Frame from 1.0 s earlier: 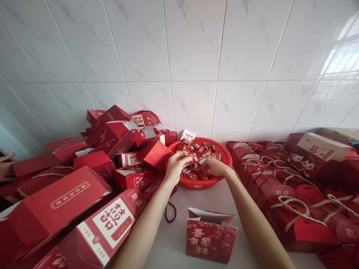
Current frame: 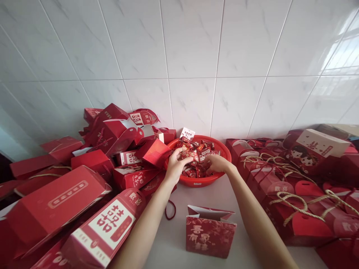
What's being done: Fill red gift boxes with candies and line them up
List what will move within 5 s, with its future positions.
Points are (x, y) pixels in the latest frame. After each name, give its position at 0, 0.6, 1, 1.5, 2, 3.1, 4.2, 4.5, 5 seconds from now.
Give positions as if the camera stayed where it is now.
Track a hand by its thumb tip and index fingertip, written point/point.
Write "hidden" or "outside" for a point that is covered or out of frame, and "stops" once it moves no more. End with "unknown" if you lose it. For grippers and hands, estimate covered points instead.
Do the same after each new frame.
red floral gift bag: (210, 234) (210, 234) (210, 234) (210, 234) (210, 234) (210, 234) (210, 234) (210, 234) (210, 223)
red candy packet with white edge: hidden hidden hidden hidden hidden hidden (217, 150) (223, 158) (248, 173)
left hand: (193, 158)/(187, 149) (191, 157)/(190, 150) (191, 153)/(189, 154) (188, 154)/(188, 153) (184, 153)/(185, 151) (180, 152)/(180, 150) (197, 154)/(188, 143) (205, 161)/(196, 146) (210, 206)/(216, 206)
right hand: (208, 173)/(203, 168) (207, 159)/(206, 157) (205, 167)/(199, 169) (200, 165)/(202, 164) (196, 162)/(199, 163) (191, 175)/(190, 173) (210, 152)/(218, 155) (216, 165)/(214, 154) (243, 182)/(240, 169)

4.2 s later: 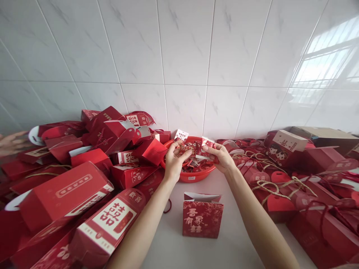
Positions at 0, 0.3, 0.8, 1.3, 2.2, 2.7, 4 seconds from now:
red floral gift bag: (202, 217) (202, 217) (204, 209) (204, 191) stops
red candy packet with white edge: (208, 146) (213, 151) (231, 160) (214, 170) hidden hidden hidden
left hand: (192, 150)/(183, 142) (198, 154)/(191, 143) (203, 190)/(207, 190) (207, 193)/(212, 175) (204, 190)/(205, 169) (204, 183)/(205, 169) (200, 176)/(200, 175)
right hand: (202, 147)/(209, 151) (207, 156)/(205, 149) (227, 167)/(226, 159) (213, 177)/(206, 169) (208, 154)/(203, 156) (209, 159)/(206, 152) (211, 175)/(206, 176)

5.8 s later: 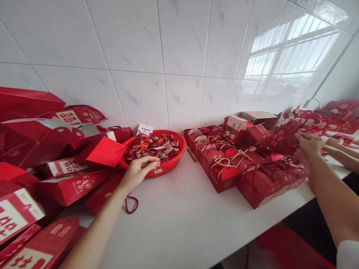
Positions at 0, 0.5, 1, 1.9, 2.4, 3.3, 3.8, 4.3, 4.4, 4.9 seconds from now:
red double-happiness gift box with cord handle: (42, 250) (42, 250) (42, 250) (96, 210) (146, 201) (156, 201) (161, 200) stops
left hand: (161, 162)/(160, 161) (159, 164)/(161, 163) (187, 205)/(193, 202) outside/(173, 253) (145, 167)/(149, 168) (135, 212)/(154, 177) (144, 182)/(151, 168) (147, 161)/(149, 156) (146, 157)/(146, 151) (148, 146)/(148, 143)

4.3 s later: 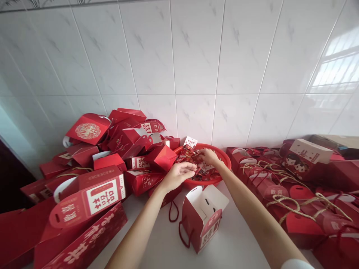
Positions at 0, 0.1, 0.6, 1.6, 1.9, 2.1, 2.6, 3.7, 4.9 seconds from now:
bunch of red and white candy packets: hidden (197, 154) (200, 158) (196, 158) (188, 156) (189, 158) (187, 158) (194, 162) (207, 215)
double-happiness snack packet: hidden hidden hidden hidden hidden hidden hidden (213, 157) (215, 166)
left hand: (195, 173)/(196, 168) (194, 169)/(194, 163) (196, 158)/(195, 155) (192, 157)/(191, 156) (185, 156)/(182, 155) (186, 157)/(184, 155) (183, 156)/(182, 155) (193, 157)/(191, 156) (199, 197)/(207, 194)
right hand: (198, 156)/(195, 156) (199, 152)/(197, 154) (205, 156)/(203, 156) (206, 163)/(197, 155) (202, 163)/(196, 158) (199, 170)/(194, 164) (208, 163)/(201, 160) (214, 152)/(217, 152) (218, 164)/(220, 165)

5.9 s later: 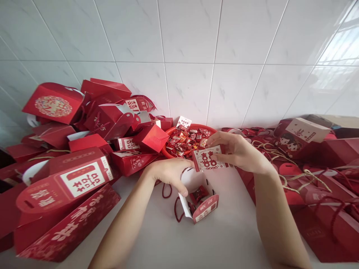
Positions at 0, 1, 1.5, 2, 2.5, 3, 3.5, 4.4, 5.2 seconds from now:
red double-happiness gift box with cord handle: (199, 197) (193, 191) (197, 191) (188, 199) (186, 199) (189, 200) (190, 202) (203, 191) (207, 183)
double-happiness snack packet: (210, 158) (202, 183) (199, 193) hidden hidden hidden hidden hidden hidden
left hand: (186, 196)/(201, 176) (183, 191)/(196, 165) (192, 187)/(198, 163) (188, 188)/(199, 167) (183, 181)/(188, 174) (188, 190)/(187, 179) (193, 193)/(184, 190) (202, 185)/(200, 178) (212, 157)/(215, 149)
right hand: (212, 157)/(205, 148) (192, 196)/(193, 198) (216, 185)/(215, 174) (195, 202)/(201, 192) (194, 200)/(195, 199) (199, 209)/(205, 205) (196, 199)/(212, 195) (205, 179)/(206, 178) (208, 164)/(205, 153)

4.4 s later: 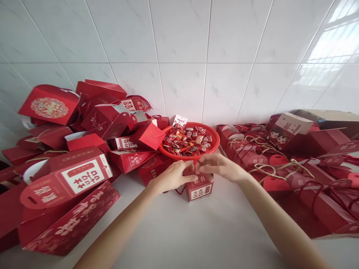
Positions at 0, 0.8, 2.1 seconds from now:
red double-happiness gift box with cord handle: (199, 184) (202, 174) (218, 179)
left hand: (198, 177)/(196, 172) (205, 149)/(208, 143) (210, 172)/(213, 167)
right hand: (199, 171)/(201, 170) (201, 156)/(199, 148) (211, 160)/(211, 158)

